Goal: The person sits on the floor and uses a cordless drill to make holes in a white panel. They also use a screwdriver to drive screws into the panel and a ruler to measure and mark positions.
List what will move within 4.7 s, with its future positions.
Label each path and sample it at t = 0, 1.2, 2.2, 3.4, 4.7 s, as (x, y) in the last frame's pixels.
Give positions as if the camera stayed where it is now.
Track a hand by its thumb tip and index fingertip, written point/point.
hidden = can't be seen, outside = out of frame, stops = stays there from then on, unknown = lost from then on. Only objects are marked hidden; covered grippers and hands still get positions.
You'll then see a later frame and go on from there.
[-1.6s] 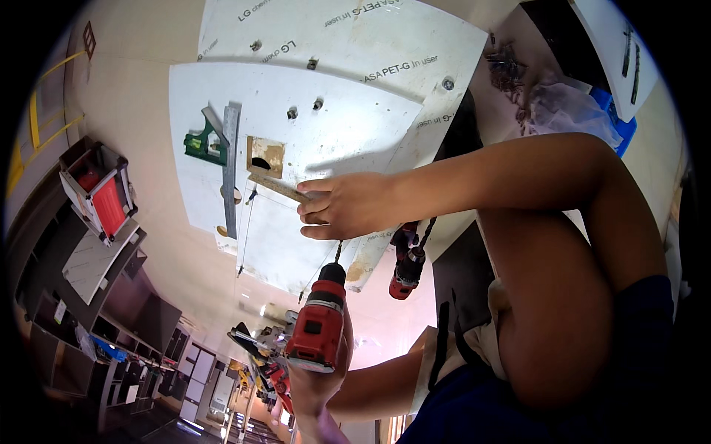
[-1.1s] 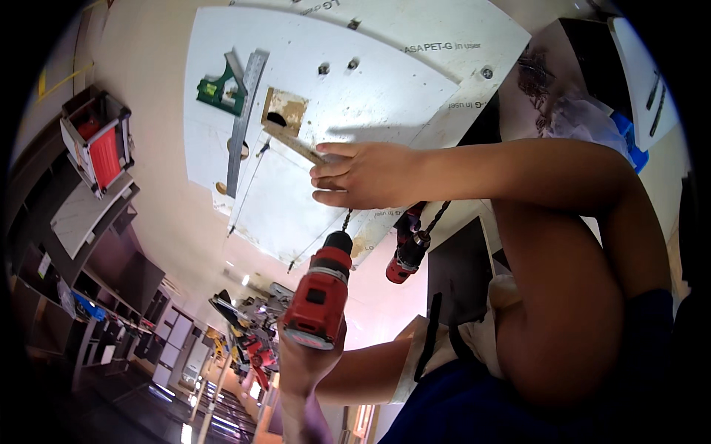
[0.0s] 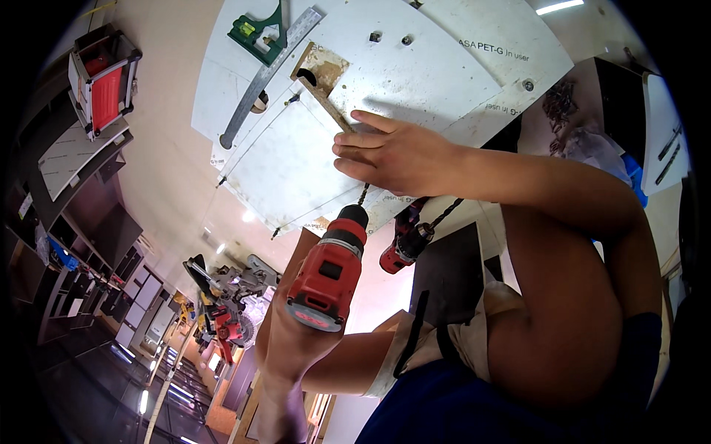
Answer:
red and black cordless drill: (329, 275) (189, 317) (205, 335) (560, 415) (595, 412)
narrow wooden strip: (329, 108) (440, 186) stops
left hand: (335, 297)/(337, 280) (204, 322)/(198, 292) (205, 337)/(196, 321) (331, 360)/(311, 346) (259, 228)/(257, 221)
right hand: (377, 173)/(347, 161) (518, 229)/(480, 167) (558, 325)/(547, 300) (526, 421)/(553, 391) (580, 421)/(563, 384)

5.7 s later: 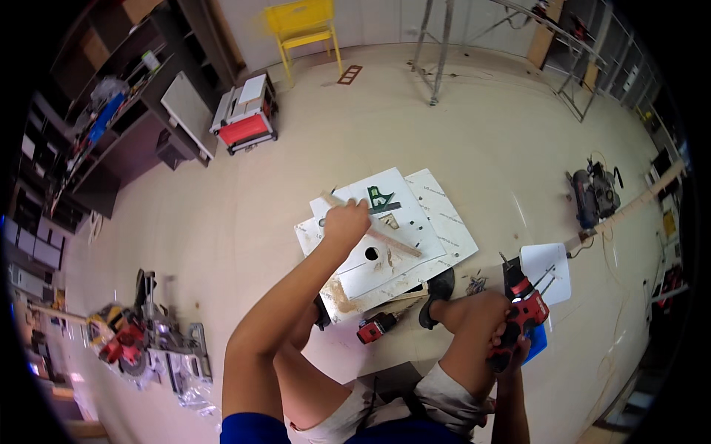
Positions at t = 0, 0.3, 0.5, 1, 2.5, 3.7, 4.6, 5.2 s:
small white panel: (375, 228) (396, 212) (404, 212) (411, 211) (409, 207) (418, 208) (364, 266) (360, 268)
left hand: (360, 216)/(357, 209) (404, 206)/(402, 193) (398, 199)/(413, 194) (411, 195)/(412, 190) (443, 211)/(436, 203) (407, 200)/(407, 188) (321, 268)/(321, 272) (324, 276)/(319, 278)
right hand: (537, 344)/(508, 333) (539, 339)/(511, 331) (531, 331)/(504, 325) (534, 333)/(505, 332) (525, 322)/(508, 335) (527, 322)/(509, 324) (535, 339)/(513, 319) (528, 334)/(506, 312)

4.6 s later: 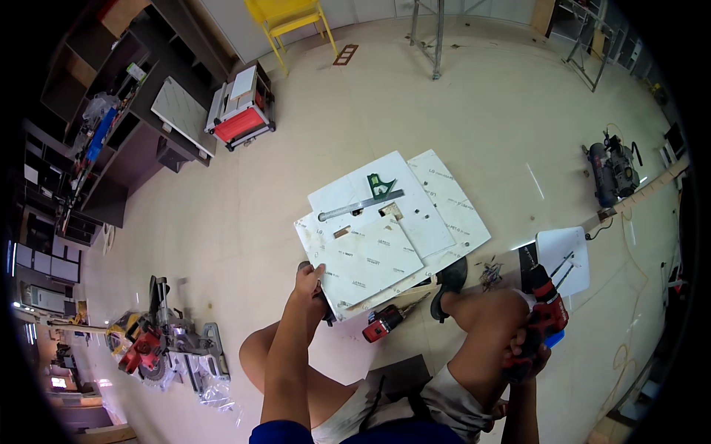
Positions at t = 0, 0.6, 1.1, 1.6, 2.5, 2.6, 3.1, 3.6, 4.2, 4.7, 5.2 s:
red and black cordless drill: (545, 316) (544, 316) (541, 316) (542, 315) (542, 314) (542, 314) (542, 314) (541, 314) (542, 313) (541, 310) (532, 308)
left hand: (324, 264)/(325, 269) (330, 272)/(325, 273) (340, 304)/(337, 303) (341, 303)/(337, 306) (342, 304)/(339, 311) (340, 303)/(339, 310) (338, 304)/(338, 311) (342, 304)/(339, 309) (311, 262)/(312, 272) (318, 261)/(319, 265) (284, 278)/(284, 281)
right hand: (548, 346)/(525, 323) (539, 343)/(517, 316) (543, 345)/(521, 316) (546, 347)/(525, 317) (545, 348)/(524, 316) (546, 348)/(525, 316) (548, 349)/(528, 315) (543, 345)/(523, 314) (544, 342)/(520, 320) (541, 337)/(511, 324) (533, 338)/(514, 308)

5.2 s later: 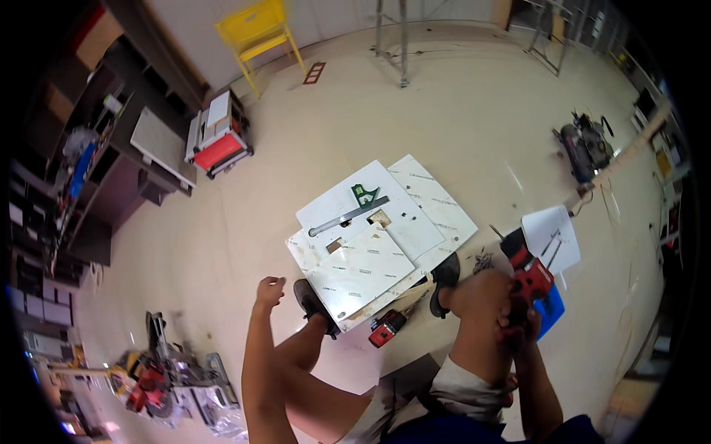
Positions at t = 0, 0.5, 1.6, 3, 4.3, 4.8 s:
red and black cordless drill: (530, 283) (543, 304) (526, 235) (539, 236) stops
left hand: (282, 298)/(282, 301) (253, 379)/(255, 365) (260, 388)/(236, 380) (316, 286)/(321, 286) (309, 283)/(316, 281) (340, 298)/(347, 285)
right hand: (536, 310)/(512, 287) (528, 328)/(520, 300) (528, 253)/(534, 236) (395, 250)/(402, 234) (415, 231)/(412, 234) (365, 334)/(347, 312)

